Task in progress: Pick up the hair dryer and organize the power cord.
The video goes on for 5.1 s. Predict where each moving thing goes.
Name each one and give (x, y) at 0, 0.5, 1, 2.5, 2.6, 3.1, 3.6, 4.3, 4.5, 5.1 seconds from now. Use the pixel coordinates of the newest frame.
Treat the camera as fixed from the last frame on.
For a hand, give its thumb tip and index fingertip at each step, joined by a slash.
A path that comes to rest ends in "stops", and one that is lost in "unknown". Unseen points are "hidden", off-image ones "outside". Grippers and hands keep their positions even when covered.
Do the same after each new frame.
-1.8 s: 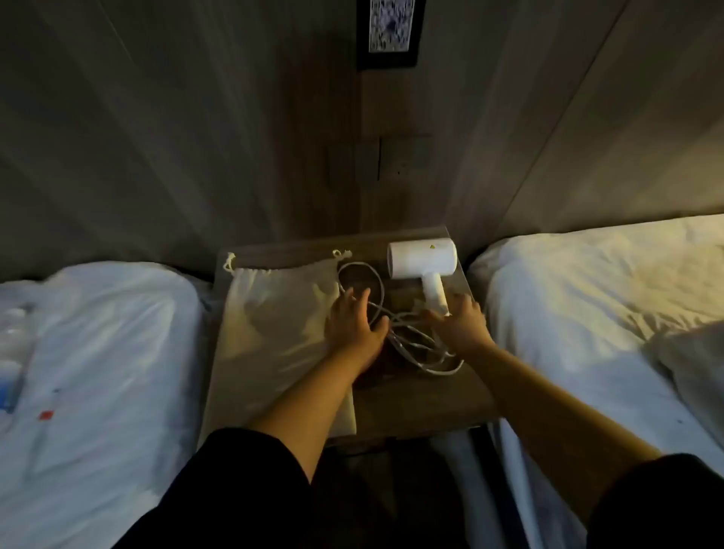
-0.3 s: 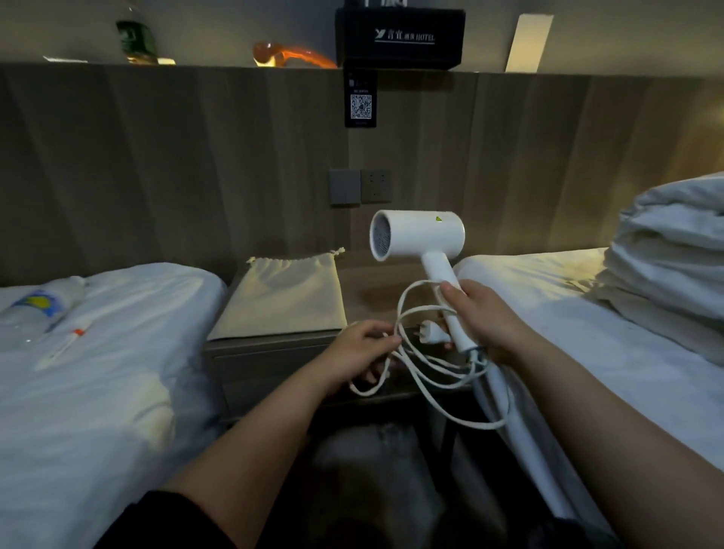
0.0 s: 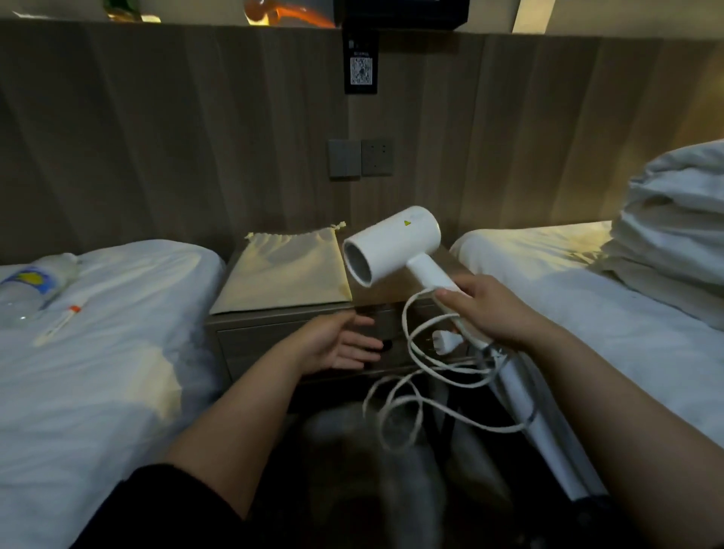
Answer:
white hair dryer with power cord: (405, 254) (357, 333) (344, 325) (365, 341) (364, 341) (369, 348) (360, 347) (380, 350) (404, 374) (403, 379)
left hand: (358, 310)/(375, 323) (354, 332)/(342, 309) (343, 327)/(324, 301) (366, 342)/(346, 300) (365, 342)/(348, 307) (368, 340)/(348, 318) (349, 315)/(340, 311) (361, 324)/(342, 312) (389, 394)/(388, 339) (382, 409)/(386, 358)
right hand: (434, 287)/(433, 296) (401, 355)/(392, 345) (433, 365)/(429, 359) (401, 347)/(404, 358) (395, 354)/(415, 370) (401, 345)/(423, 370) (397, 335)/(419, 365) (403, 323)/(417, 359) (404, 347)/(434, 355) (413, 326)/(420, 333)

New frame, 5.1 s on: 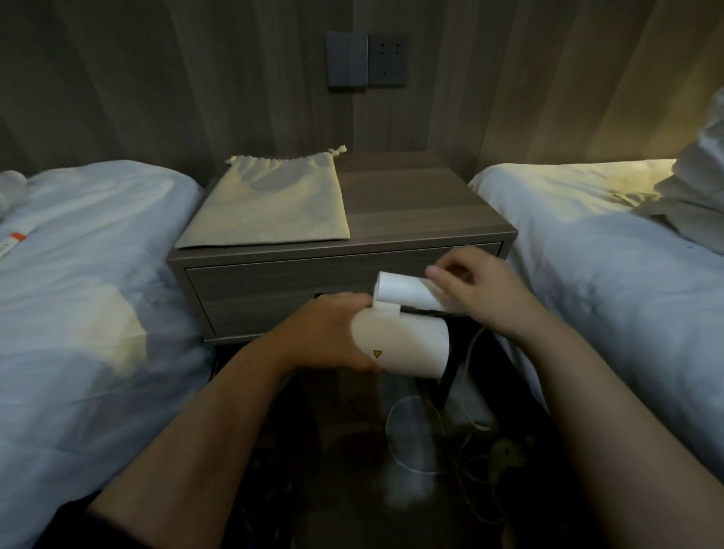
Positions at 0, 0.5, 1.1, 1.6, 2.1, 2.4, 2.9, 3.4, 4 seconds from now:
white hair dryer with power cord: (407, 332) (393, 299) (350, 228) (380, 263) (390, 283) (392, 284) (375, 263) (410, 318) (423, 315)
left hand: (381, 366)/(389, 306) (373, 331)/(383, 299) (358, 259)/(343, 247) (379, 301)/(354, 250) (393, 327)/(369, 273) (402, 327)/(369, 274) (373, 289)/(355, 267) (383, 352)/(385, 313) (390, 349)/(404, 310)
right hand: (425, 269)/(432, 278) (477, 256)/(468, 247) (430, 285)/(438, 319) (422, 329)/(405, 335) (395, 302)/(418, 295) (392, 313)/(410, 306) (433, 311)/(436, 318) (469, 255)/(463, 249) (447, 290)/(443, 285)

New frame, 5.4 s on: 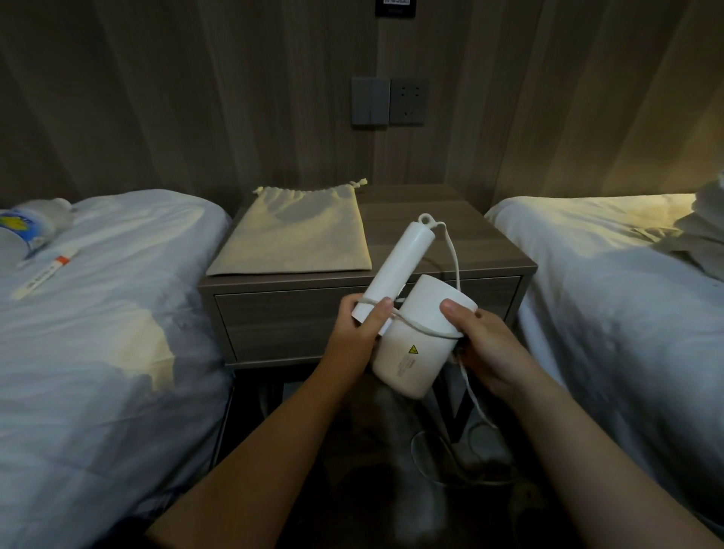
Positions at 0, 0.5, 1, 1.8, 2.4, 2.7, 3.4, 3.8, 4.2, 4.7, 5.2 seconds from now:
white hair dryer with power cord: (414, 320) (402, 320) (409, 315) (412, 302) (374, 272) (388, 289) (432, 359) (447, 375) (446, 379) (453, 362) (419, 309)
left hand: (387, 298)/(381, 294) (371, 294)/(358, 293) (386, 293)/(364, 279) (428, 351)/(368, 254) (385, 317)/(336, 227) (383, 337)/(369, 247) (410, 390)/(440, 311) (424, 406)/(466, 338) (419, 406)/(462, 341) (433, 410)/(450, 309) (423, 346)/(386, 268)
right hand: (436, 305)/(426, 307) (415, 325)/(411, 320) (423, 310)/(413, 329) (422, 312)/(428, 330) (425, 367)/(418, 370) (459, 370)/(430, 377) (473, 329)/(456, 326) (465, 315)/(495, 316) (461, 314)/(502, 321) (496, 314)/(491, 314) (452, 336)/(453, 324)

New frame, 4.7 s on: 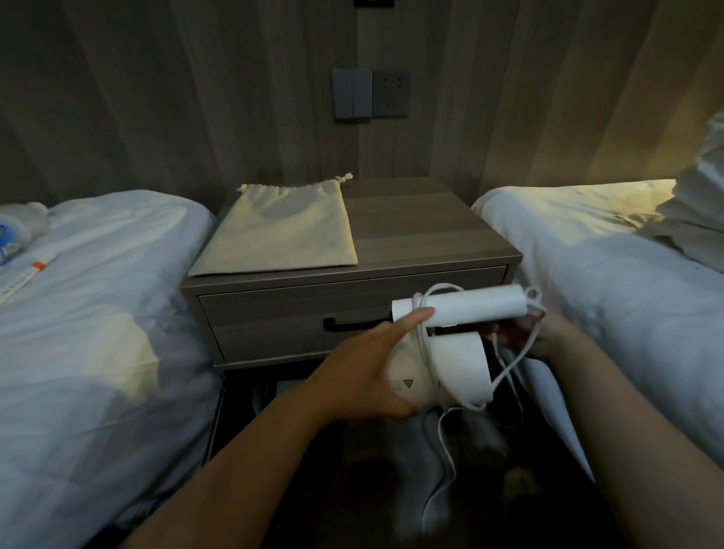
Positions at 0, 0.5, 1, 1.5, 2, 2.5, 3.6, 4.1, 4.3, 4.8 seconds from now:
white hair dryer with power cord: (439, 353) (405, 302) (389, 293) (359, 265) (366, 274) (388, 289) (419, 365) (433, 369) (434, 371) (431, 376)
left hand: (421, 402)/(434, 301) (409, 338)/(370, 262) (399, 328)/(348, 257) (377, 308)/(319, 230) (380, 314)/(333, 234) (370, 338)/(371, 260) (402, 394)/(430, 314) (410, 396)/(452, 329) (413, 396)/(452, 340) (407, 403)/(442, 340)
right hand: (480, 304)/(476, 304) (438, 327)/(438, 316) (416, 314)/(408, 314) (431, 316)/(438, 337) (426, 316)/(431, 333) (437, 357)/(443, 361) (445, 325)/(459, 318) (456, 316)/(453, 317) (451, 316)/(442, 316) (441, 318)/(475, 322)

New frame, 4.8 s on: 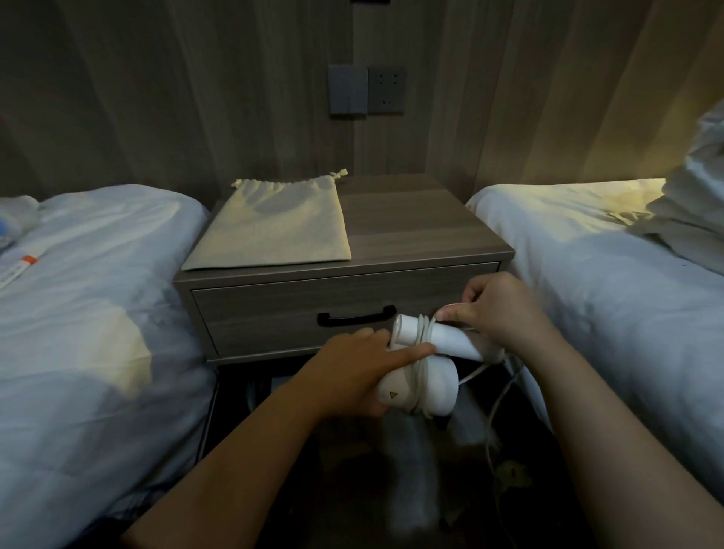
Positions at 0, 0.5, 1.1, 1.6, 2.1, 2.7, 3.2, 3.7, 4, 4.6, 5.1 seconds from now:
white hair dryer with power cord: (423, 370) (429, 360) (404, 298) (393, 288) (394, 295) (371, 279) (357, 263) (357, 272) (368, 287) (392, 331) (401, 349)
left hand: (399, 397)/(434, 334) (407, 404)/(427, 311) (399, 334)/(376, 269) (398, 320)/(362, 266) (392, 317)/(361, 268) (381, 302)/(337, 248) (387, 304)/(316, 234) (380, 319)/(321, 232) (389, 334)/(342, 247) (391, 381)/(385, 280) (395, 394)/(401, 293)
right hand: (433, 313)/(466, 316) (478, 298)/(452, 304) (431, 319)/(430, 326) (439, 272)/(409, 299) (415, 300)/(401, 314) (420, 275)/(404, 294) (402, 308)/(397, 323) (426, 351)/(412, 358) (421, 359)/(396, 358) (397, 345)/(443, 336) (420, 327)/(416, 311)

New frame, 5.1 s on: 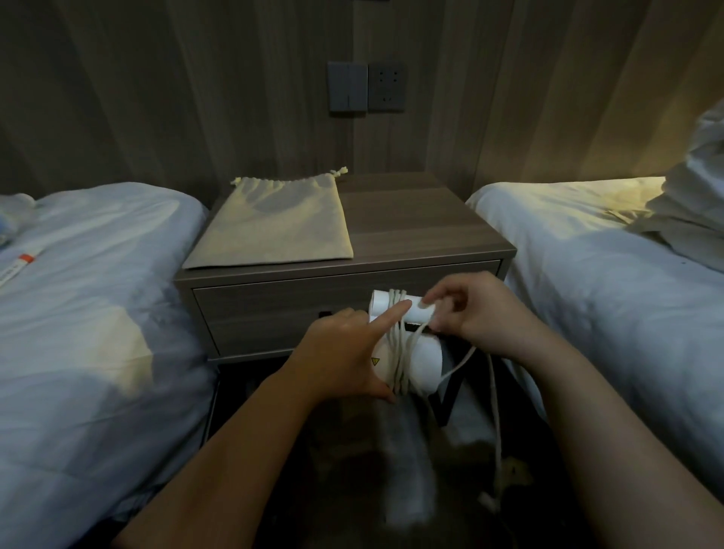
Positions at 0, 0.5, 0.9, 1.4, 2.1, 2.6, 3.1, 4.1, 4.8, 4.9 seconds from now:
white hair dryer with power cord: (405, 348) (413, 359) (427, 367) (411, 352) (418, 320) (388, 283) (340, 263) (365, 274) (391, 323) (390, 324)
left hand: (399, 392)/(404, 291) (403, 401)/(421, 302) (413, 410)/(443, 322) (388, 404)/(409, 317) (426, 373)/(395, 278) (391, 302)/(356, 258) (356, 275)/(297, 234) (382, 320)/(339, 231) (394, 370)/(385, 272) (393, 370)/(384, 272)
right hand: (424, 325)/(420, 309) (455, 318)/(448, 315) (443, 309)/(469, 306) (469, 294)/(461, 295) (461, 306)/(444, 291) (449, 290)/(436, 295) (442, 284)/(448, 302) (412, 345)/(413, 351) (415, 307)/(439, 299) (423, 310)/(441, 307)

